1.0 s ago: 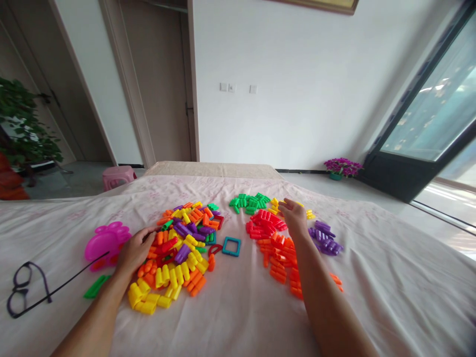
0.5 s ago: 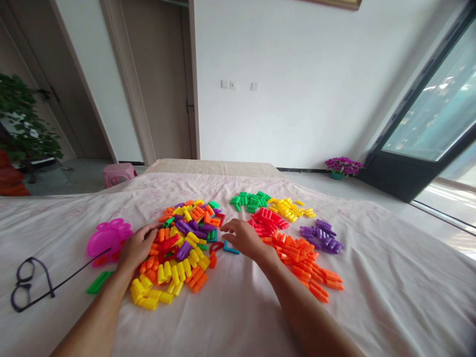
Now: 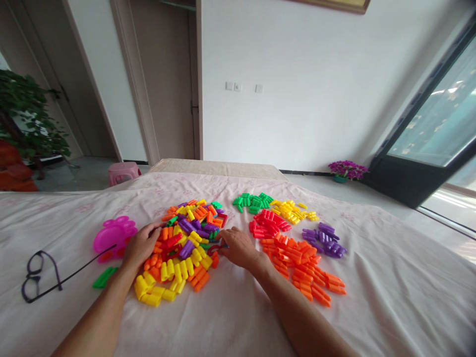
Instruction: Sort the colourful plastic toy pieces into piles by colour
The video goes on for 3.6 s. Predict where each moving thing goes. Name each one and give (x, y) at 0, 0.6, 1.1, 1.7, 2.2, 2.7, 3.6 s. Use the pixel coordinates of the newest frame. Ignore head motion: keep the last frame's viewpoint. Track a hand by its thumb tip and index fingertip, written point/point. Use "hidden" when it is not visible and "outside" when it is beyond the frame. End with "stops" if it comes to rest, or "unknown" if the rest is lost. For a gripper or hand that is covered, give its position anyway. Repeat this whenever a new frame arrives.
red D-shaped piece: (214, 249) (214, 250) (235, 223) stops
purple toy block: (210, 228) (210, 228) (210, 228) (216, 223) (271, 213) (282, 216) (304, 221)
right hand: (220, 252)/(219, 242) (218, 252)/(214, 246) (240, 229)/(236, 221) (220, 224)/(219, 226) (277, 214)/(278, 221) (298, 227)/(296, 229) (268, 243)/(269, 240)

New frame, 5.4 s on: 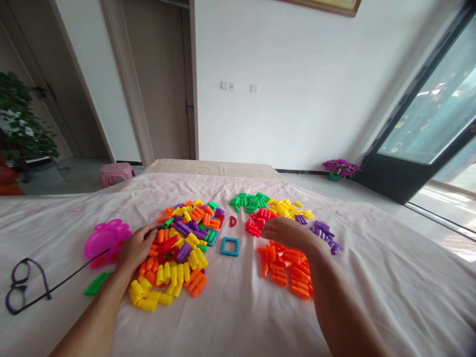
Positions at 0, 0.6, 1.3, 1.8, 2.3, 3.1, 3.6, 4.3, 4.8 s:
yellow toy block: hidden hidden (214, 239) (289, 208) hidden hidden hidden hidden hidden
yellow toy block: (202, 261) (202, 261) (202, 261) (202, 261) (202, 261) (208, 262) (233, 232) hidden hidden
right hand: (264, 232)/(269, 238) (213, 259)/(204, 247) (216, 244)/(213, 241) (287, 207)/(288, 204) (298, 225)/(299, 222) (204, 278)/(203, 259) (234, 235)/(228, 231) (266, 208)/(261, 206) (204, 250)/(187, 240)

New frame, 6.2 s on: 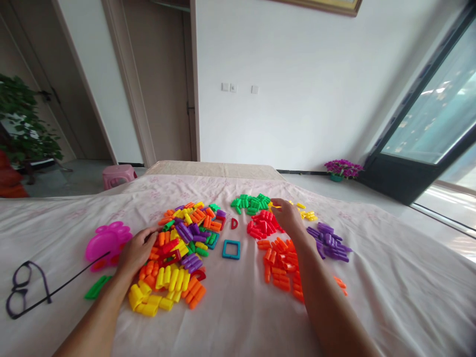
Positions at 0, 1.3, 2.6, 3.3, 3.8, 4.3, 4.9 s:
right hand: (274, 208)/(270, 201) (215, 250)/(213, 241) (270, 211)/(268, 203) (266, 206)/(266, 205) (261, 210)/(263, 208) (253, 213)/(250, 202) (244, 219)/(241, 203)

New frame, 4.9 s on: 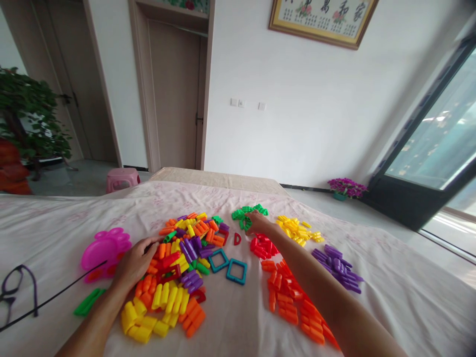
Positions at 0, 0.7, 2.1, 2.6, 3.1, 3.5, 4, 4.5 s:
right hand: (248, 234)/(245, 217) (243, 225)/(233, 218) (294, 242)/(292, 225) (291, 231)/(291, 218) unknown

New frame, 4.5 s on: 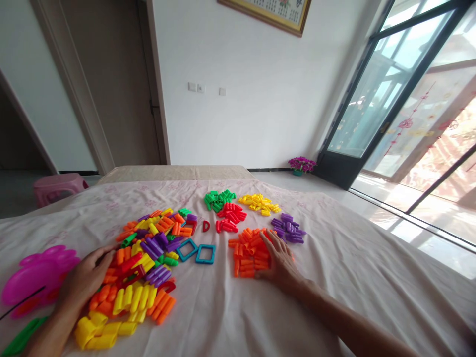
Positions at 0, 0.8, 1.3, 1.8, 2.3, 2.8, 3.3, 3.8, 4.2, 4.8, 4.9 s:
orange toy block: (161, 307) (161, 307) (161, 307) (161, 307) (161, 307) (161, 307) (161, 307) (161, 307) (167, 296) (237, 229) (236, 231)
right hand: (259, 272)/(261, 235) (280, 239)/(271, 228) (272, 241)/(267, 229) (271, 235)/(271, 228) (273, 242)/(272, 224) (254, 254)/(255, 226) (200, 266)/(198, 245) (156, 322)/(167, 289) (168, 302)/(165, 286) (235, 227)/(233, 225) (236, 230)/(233, 226)

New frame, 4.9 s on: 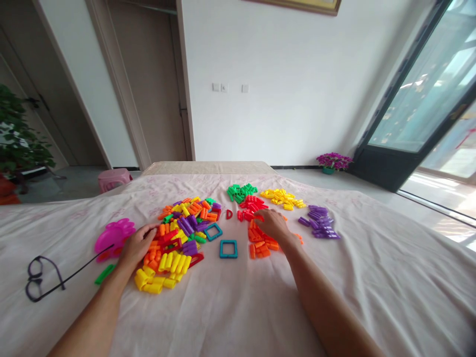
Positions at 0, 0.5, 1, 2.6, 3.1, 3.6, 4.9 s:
right hand: (258, 219)/(255, 215) (252, 219)/(254, 222) (224, 227)/(217, 222) (264, 206)/(260, 205) unknown

